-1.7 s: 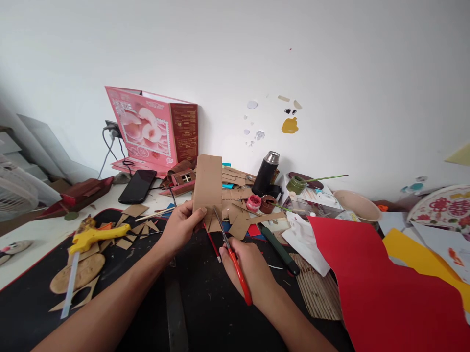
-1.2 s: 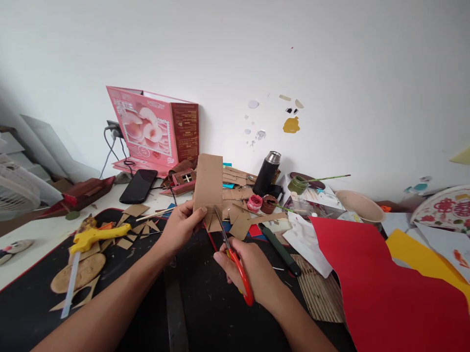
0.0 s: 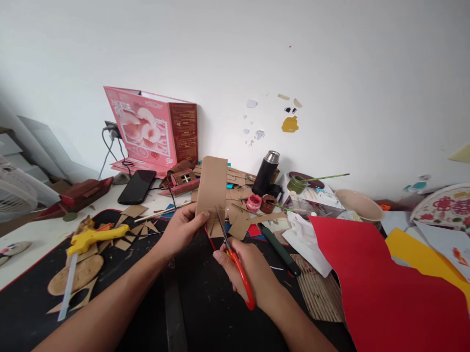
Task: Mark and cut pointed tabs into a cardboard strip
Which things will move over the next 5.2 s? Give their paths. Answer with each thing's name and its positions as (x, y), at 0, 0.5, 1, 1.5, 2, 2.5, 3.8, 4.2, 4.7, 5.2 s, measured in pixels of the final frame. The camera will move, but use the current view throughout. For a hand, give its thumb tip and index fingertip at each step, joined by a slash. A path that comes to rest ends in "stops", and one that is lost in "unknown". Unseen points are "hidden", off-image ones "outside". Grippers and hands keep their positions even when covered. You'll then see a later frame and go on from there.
brown cardboard strip: (212, 194) (213, 195) (212, 195) (212, 196) (212, 195) (210, 193) (216, 199) (231, 212) (241, 206) (239, 201)
scissors with red and yellow handles: (231, 254) (231, 253) (230, 255) (230, 254) (229, 254) (228, 251) (248, 234) (252, 233) (257, 229) (257, 225)
left hand: (216, 214)/(208, 220) (217, 214)/(209, 221) (217, 213)/(209, 221) (217, 213)/(210, 221) (216, 213)/(210, 220) (214, 211)/(207, 218) (212, 213)/(202, 223) (225, 229)/(214, 240) (235, 248)/(231, 243) (229, 236)/(225, 233)
right hand: (213, 252)/(218, 259) (217, 250)/(221, 262) (219, 250)/(220, 260) (217, 252)/(218, 259) (217, 252)/(218, 259) (211, 253)/(214, 255) (233, 225)/(233, 233) (235, 226)/(238, 233) (243, 220)/(246, 229) (248, 217)/(242, 229)

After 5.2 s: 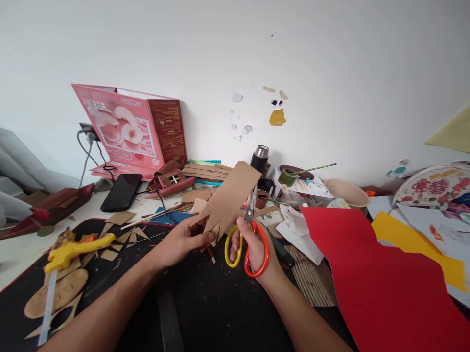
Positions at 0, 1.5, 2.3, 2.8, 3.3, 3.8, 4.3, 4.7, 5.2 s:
brown cardboard strip: (229, 198) (248, 205) (250, 206) (248, 207) stops
scissors with red and yellow handles: (249, 222) (254, 230) (254, 231) (249, 233) (249, 237) (247, 236) (250, 232) (250, 235) (247, 237)
left hand: (220, 236)/(217, 233) (226, 237)/(228, 233) (224, 231)/(220, 230) (227, 233)/(221, 242) (225, 232)/(222, 237) (225, 231)/(221, 235) (225, 232)/(223, 236) (228, 234)/(224, 239) (229, 234)/(223, 241)
right hand: (239, 215)/(235, 227) (241, 215)/(243, 242) (239, 215)/(243, 240) (235, 219)/(240, 245) (234, 221)/(237, 236) (232, 222)/(236, 237) (236, 219)/(241, 240) (238, 219)/(241, 240) (232, 222)/(237, 240)

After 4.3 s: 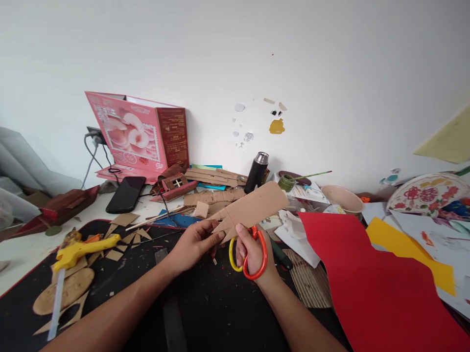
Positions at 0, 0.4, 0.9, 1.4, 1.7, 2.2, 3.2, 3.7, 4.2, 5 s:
brown cardboard strip: (250, 210) (251, 211) (249, 212) (249, 210) (244, 211) (236, 216) (180, 194) (179, 194) (180, 195) (192, 202)
scissors with red and yellow handles: (250, 234) (251, 236) (247, 238) (257, 231) (255, 229) (248, 233) (224, 247) (218, 256) stops
left hand: (227, 233)/(224, 238) (230, 236)/(226, 241) (230, 236)/(224, 243) (218, 240)/(224, 225) (224, 248)/(230, 241) (228, 244)/(226, 240) (180, 193)/(175, 199) (180, 194)/(175, 200) (182, 195)/(176, 204) (198, 207)/(192, 211)
right hand: (238, 221)/(241, 242) (239, 221)/(241, 242) (234, 224)/(238, 241) (242, 218)/(248, 245) (239, 218)/(249, 252) (231, 225)/(240, 253) (218, 244)/(206, 251) (206, 275)/(196, 257) (200, 265)/(199, 257) (198, 264)/(199, 257)

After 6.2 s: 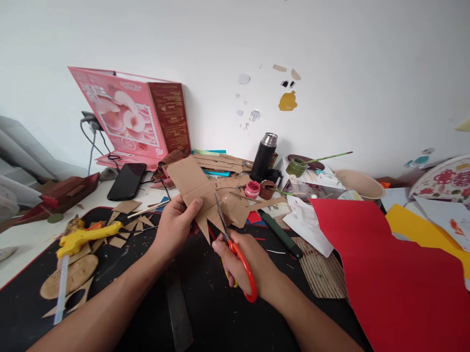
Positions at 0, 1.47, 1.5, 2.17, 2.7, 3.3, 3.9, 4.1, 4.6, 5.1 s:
brown cardboard strip: (198, 192) (196, 192) (196, 192) (193, 189) (171, 181) (221, 219) (242, 206) (243, 203) (240, 204) (258, 197)
scissors with red and yellow handles: (230, 242) (226, 242) (227, 242) (223, 239) (227, 240) (248, 219) (266, 211) (267, 208) (262, 215) (281, 210)
left hand: (207, 199)/(199, 203) (203, 195)/(201, 196) (203, 195)/(201, 196) (197, 191)/(195, 191) (174, 182)/(168, 187) (224, 221)/(221, 221) (231, 254)/(242, 235) (233, 248)/(238, 237) (237, 243)/(225, 248) (233, 227)/(228, 228)
right hand: (210, 241)/(216, 252) (209, 244)/(210, 246) (209, 244)/(209, 245) (201, 258)/(203, 241) (203, 246)/(209, 244) (227, 221)/(233, 231) (249, 204)/(253, 224) (249, 204)/(252, 223) (245, 208)/(246, 218) (263, 198)/(266, 221)

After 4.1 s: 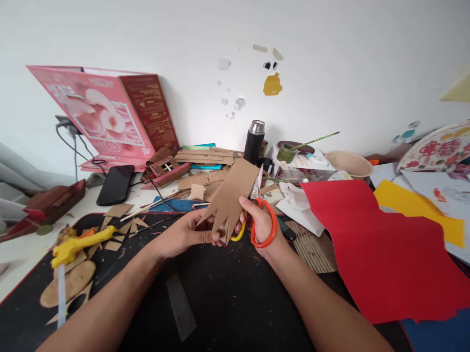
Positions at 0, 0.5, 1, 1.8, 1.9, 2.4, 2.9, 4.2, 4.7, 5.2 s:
brown cardboard strip: (231, 197) (228, 198) (246, 189) (227, 198) (225, 201) (207, 188) (195, 182) (219, 216) (221, 209) (219, 201)
scissors with red and yellow handles: (256, 198) (251, 206) (269, 199) (250, 205) (248, 206) (241, 209) (233, 214) (254, 202) (261, 200) (264, 197)
left hand: (223, 242)/(229, 230) (228, 235)/(218, 241) (223, 221)/(220, 222) (208, 203)/(205, 213) (210, 209)/(205, 223) (203, 198)/(201, 211) (195, 192)/(193, 206) unknown
right hand: (236, 197)/(242, 215) (232, 201)/(237, 211) (249, 189)/(255, 212) (231, 202)/(240, 216) (229, 204)/(237, 216) (224, 206)/(229, 213) (215, 211)/(221, 221) (241, 193)/(243, 213) (245, 191)/(250, 212) (250, 190)/(256, 212)

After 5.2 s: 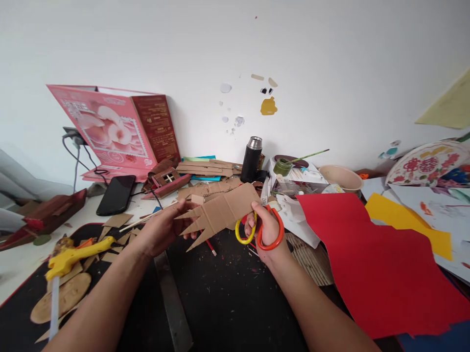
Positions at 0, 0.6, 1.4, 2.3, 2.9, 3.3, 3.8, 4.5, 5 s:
brown cardboard strip: (220, 210) (218, 199) (202, 214) (190, 198) (189, 179) (186, 176) (178, 173) (188, 179) (188, 179)
scissors with red and yellow handles: (263, 207) (258, 212) (237, 222) (230, 227) (229, 225) (224, 233) (215, 242) (219, 243) (217, 246)
left hand: (192, 203)/(198, 214) (210, 214)/(217, 234) (198, 200)/(197, 207) (189, 196)/(186, 203) (189, 179)/(183, 185) (194, 179)/(187, 185) (183, 177)/(174, 189) (192, 184)/(183, 189) (195, 185)/(184, 190)
right hand: (250, 200)/(255, 221) (243, 204)/(247, 229) (221, 219)/(225, 226) (218, 219)/(215, 231) (218, 221)/(212, 231) (212, 235)/(205, 235) (205, 265)/(196, 242) (200, 249)/(201, 245) (196, 255)/(200, 246)

